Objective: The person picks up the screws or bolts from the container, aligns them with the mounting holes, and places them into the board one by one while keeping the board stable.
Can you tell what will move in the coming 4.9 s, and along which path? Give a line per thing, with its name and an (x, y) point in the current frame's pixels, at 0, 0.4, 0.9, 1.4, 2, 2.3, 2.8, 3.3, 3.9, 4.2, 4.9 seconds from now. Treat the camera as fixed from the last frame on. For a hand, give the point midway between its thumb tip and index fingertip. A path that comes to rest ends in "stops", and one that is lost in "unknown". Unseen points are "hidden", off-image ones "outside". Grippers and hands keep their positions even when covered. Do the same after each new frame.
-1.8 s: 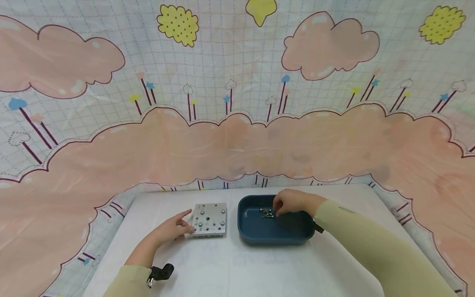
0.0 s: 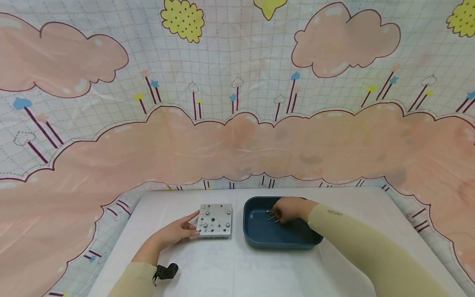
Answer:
small silver screw: hidden (277, 217) (273, 215) (267, 209) (246, 201) (234, 203) (216, 202) (210, 203) (208, 206) stops
right hand: (275, 221) (273, 218) (270, 214) (260, 205) (241, 199) (228, 199) (211, 200) (205, 201) (203, 203) (202, 205) (203, 200)

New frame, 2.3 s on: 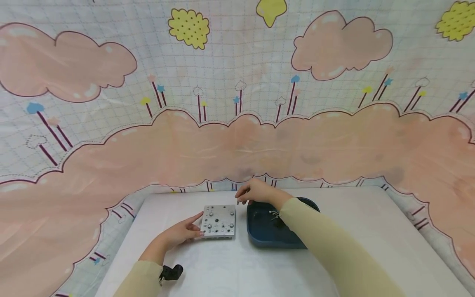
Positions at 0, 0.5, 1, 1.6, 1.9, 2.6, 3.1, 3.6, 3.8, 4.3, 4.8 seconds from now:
small silver screw: (237, 203) (220, 202) (213, 204) (212, 207) stops
right hand: (231, 199) (214, 200) (208, 202) (206, 204) (206, 206) (206, 201) (218, 195) (249, 201) (259, 205) (270, 212) (274, 218)

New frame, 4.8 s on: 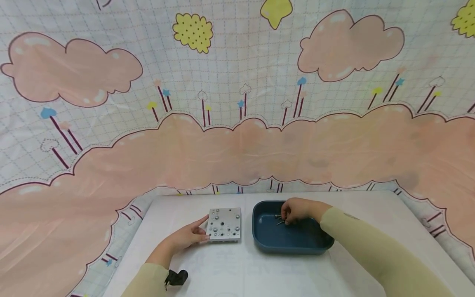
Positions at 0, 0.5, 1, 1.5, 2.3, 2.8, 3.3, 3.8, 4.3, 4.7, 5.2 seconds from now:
small silver screw: hidden (281, 223) (281, 225) (280, 223) (269, 212) (249, 207) (234, 205) (231, 206) (230, 208) stops
right hand: (280, 222) (279, 224) (280, 225) (276, 221) (263, 209) (243, 203) (229, 200) (225, 201) (225, 204) (224, 207) (225, 204)

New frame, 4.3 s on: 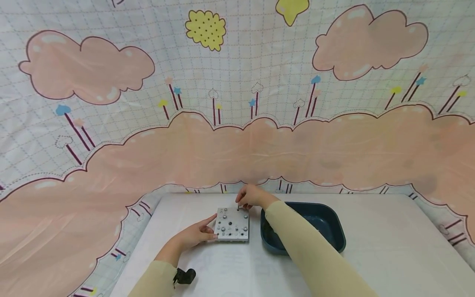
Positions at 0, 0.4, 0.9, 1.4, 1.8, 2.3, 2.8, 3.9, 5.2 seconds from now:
right hand: (233, 204) (232, 207) (233, 203) (247, 201) (275, 208) (290, 215) (292, 219) (286, 223) (285, 225)

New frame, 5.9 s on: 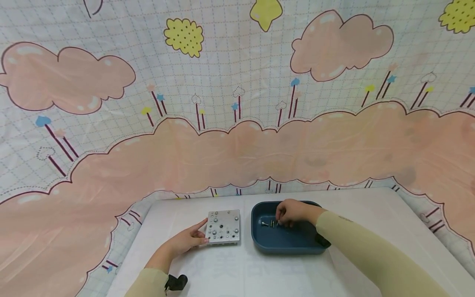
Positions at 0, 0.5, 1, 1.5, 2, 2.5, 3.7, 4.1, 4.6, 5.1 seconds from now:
small silver screw: (278, 224) (273, 219) (260, 211) (236, 209) (216, 211) (212, 213) stops
right hand: (274, 222) (268, 217) (253, 208) (229, 208) (211, 209) (207, 213) (205, 214) (212, 208) (238, 206) (269, 216)

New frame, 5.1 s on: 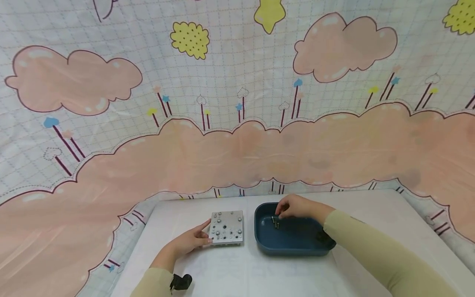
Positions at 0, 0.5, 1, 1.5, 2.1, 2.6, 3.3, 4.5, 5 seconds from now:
small silver screw: (278, 224) (278, 224) (279, 225) (283, 225) (282, 221) (277, 216) (244, 212) (214, 223) (211, 226)
right hand: (272, 217) (275, 224) (275, 226) (278, 226) (279, 221) (271, 213) (238, 210) (210, 222) (208, 226)

